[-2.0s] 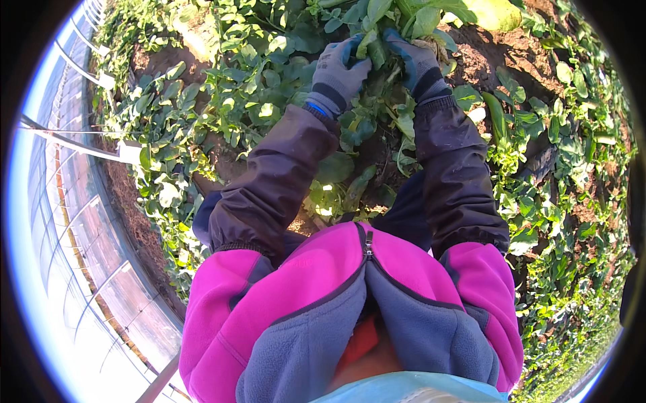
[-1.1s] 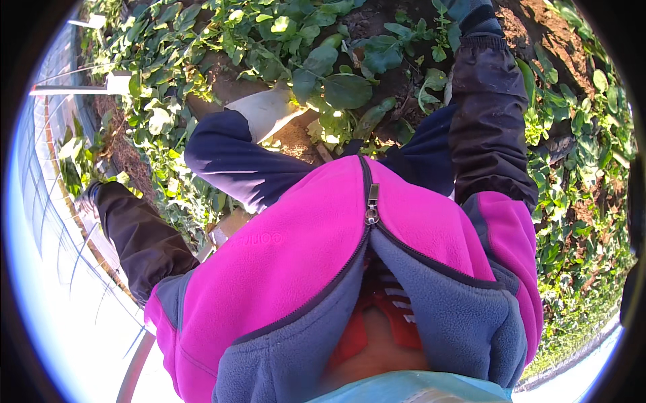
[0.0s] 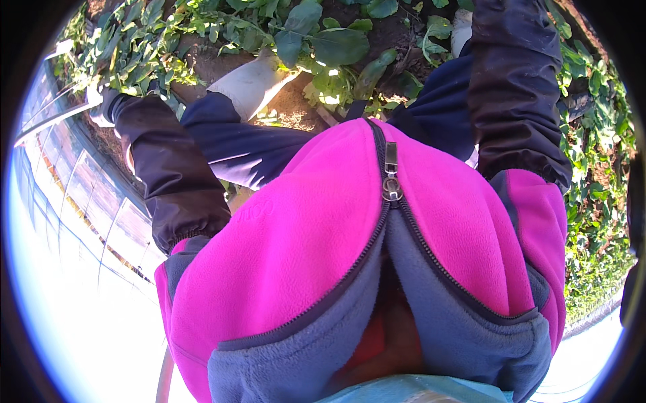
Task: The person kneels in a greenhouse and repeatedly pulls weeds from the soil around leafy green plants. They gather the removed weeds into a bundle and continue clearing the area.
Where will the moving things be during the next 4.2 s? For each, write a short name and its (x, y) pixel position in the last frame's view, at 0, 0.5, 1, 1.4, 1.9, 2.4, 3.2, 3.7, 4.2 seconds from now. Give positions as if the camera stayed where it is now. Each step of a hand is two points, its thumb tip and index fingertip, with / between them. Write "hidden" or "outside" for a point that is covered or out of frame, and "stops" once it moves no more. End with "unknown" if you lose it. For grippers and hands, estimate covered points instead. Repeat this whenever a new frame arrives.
bunch of long-leaved weeds: hidden hidden hidden hidden (316, 52) (369, 31) (411, 2) outside outside
left hand: (122, 53)/(115, 51) (348, 78)/(347, 76) (338, 63)/(333, 63) (327, 61)/(330, 66) (280, 32)/(296, 36) (327, 33)/(331, 32) (359, 81)/(359, 74) (363, 78)/(360, 71) (356, 79)/(350, 73)

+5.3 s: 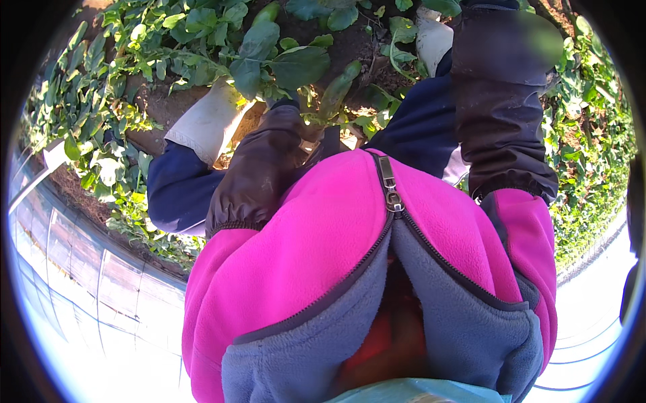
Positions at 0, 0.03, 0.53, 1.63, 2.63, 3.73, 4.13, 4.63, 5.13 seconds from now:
bunch of long-leaved weeds: (434, 5) (433, 4) outside hidden outside (92, 115) hidden hidden hidden
left hand: (309, 96)/(302, 89) (309, 96)/(302, 90) (304, 97)/(296, 90) (377, 61)/(361, 50) (344, 38)/(343, 41) (83, 145)/(71, 142) (104, 201)/(106, 194) outside unknown

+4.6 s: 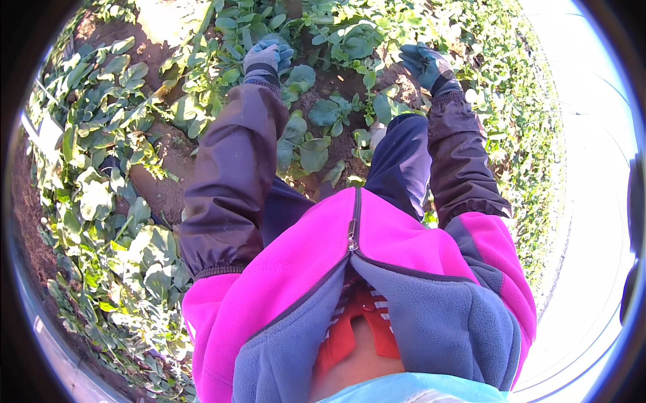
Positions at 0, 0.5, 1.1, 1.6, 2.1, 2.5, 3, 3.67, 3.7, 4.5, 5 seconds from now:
bunch of pale-stemmed weeds: hidden hidden hidden (313, 70) (325, 32) (308, 28) (283, 25) (291, 31) stops
left hand: (280, 41)/(283, 36) (291, 17)/(295, 12) (310, 36)/(312, 36) (321, 40)/(319, 35) (317, 44)/(310, 37) (315, 37)/(311, 35) (300, 26)/(301, 24) (302, 27)/(305, 25) (302, 27)/(305, 25) (303, 35)/(293, 42) (304, 33)/(295, 43)
right hand: (419, 45)/(404, 47) (342, 78)/(337, 80) (337, 78)/(335, 76) (338, 71)/(335, 69) (338, 23)/(326, 24) (317, 37)/(320, 37) (295, 40)/(297, 37) (310, 35)/(316, 35) (310, 35)/(316, 35) (328, 17)/(330, 13) (314, 27)/(325, 22)

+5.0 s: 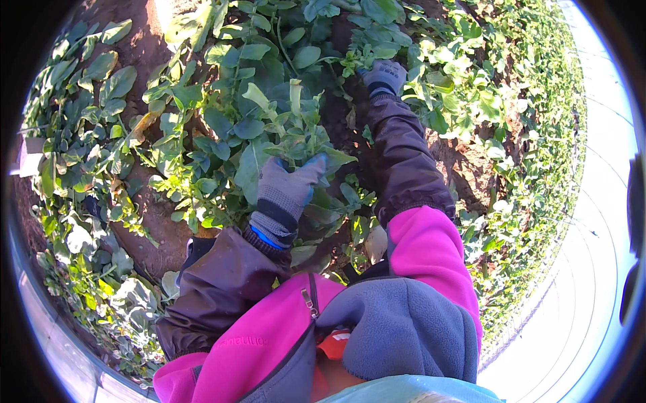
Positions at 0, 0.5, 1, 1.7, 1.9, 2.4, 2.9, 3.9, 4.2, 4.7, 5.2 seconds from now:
bunch of pale-stemmed weeds: (298, 139) (293, 138) (290, 138) (296, 141) (292, 141) (264, 126) (329, 151) (303, 172) (307, 182) (266, 189) hidden
left hand: (320, 154)/(307, 151) (318, 153)/(300, 152) (316, 153)/(299, 153) (315, 167)/(302, 150) (316, 155)/(306, 151) (297, 139)/(287, 125) (350, 187)/(329, 142) (288, 152)/(265, 131) (295, 140)/(289, 131) (242, 160)/(254, 150) (49, 298)/(43, 289)
right hand: (360, 70)/(376, 66) (345, 60)/(349, 65) (355, 51)/(353, 45) (366, 55)/(367, 52) (370, 55)/(378, 51) (369, 48)/(362, 58) (363, 123)/(333, 106) (332, 109)/(323, 106) (371, 156)/(351, 142) (381, 210)/(366, 197) (382, 181)/(373, 172)

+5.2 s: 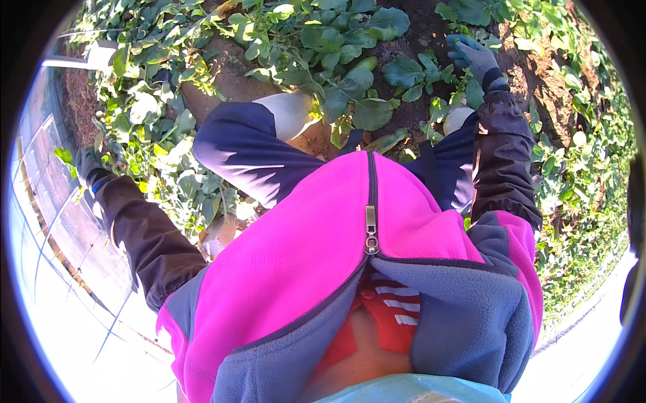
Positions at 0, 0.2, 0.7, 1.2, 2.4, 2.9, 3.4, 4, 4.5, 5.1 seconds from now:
bunch of broad-leaved weeds: hidden hidden hidden hidden hidden hidden hidden hidden (424, 72) (469, 56)
left hand: (92, 142)/(89, 138) (240, 51)/(245, 45) (353, 50)/(338, 37) (336, 97)/(337, 88) (333, 71)/(332, 69) (304, 90)/(303, 86) (306, 109)/(307, 104) (311, 119)/(309, 115) (392, 84)/(388, 75) (334, 62)/(318, 58)
right hand: (456, 41)/(448, 37) (437, 50)/(431, 46) (374, 87)/(370, 79) (349, 100)/(347, 91) (349, 110)/(348, 100) (350, 107)/(347, 96) (351, 105)/(347, 95) (352, 113)/(347, 101) (412, 63)/(397, 62) (460, 35)/(448, 32)

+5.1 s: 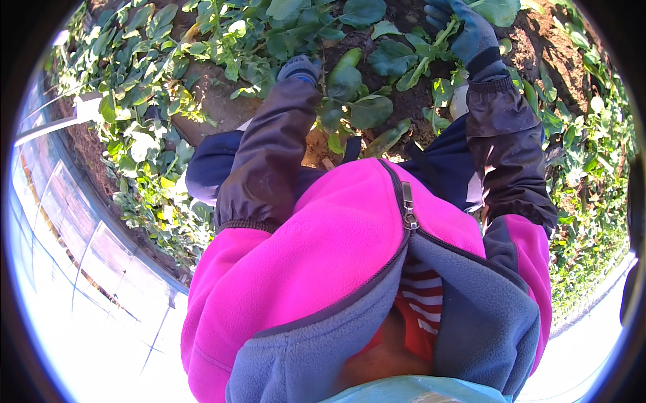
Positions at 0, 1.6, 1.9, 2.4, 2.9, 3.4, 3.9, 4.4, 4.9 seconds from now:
bunch of broad-leaved weeds: (459, 28) (381, 24) (410, 29) (433, 40) (425, 28) (414, 46) (404, 51) (371, 54) (370, 62)
left hand: (318, 61)/(302, 59) (331, 7)/(321, 2) (400, 38)/(397, 29) (318, 50)/(309, 42) (307, 54)/(307, 50) (315, 70)/(315, 59) (310, 53)/(302, 56) (325, 65)/(323, 59) (317, 65)/(319, 54)
right hand: (442, 5)/(428, 5) (374, 35)/(356, 26) (406, 39)/(397, 33) (434, 11)/(431, 9) (432, 36)/(419, 22) (423, 57)/(413, 43) (417, 66)/(404, 52) (391, 73)/(370, 52) (384, 84)/(370, 60)

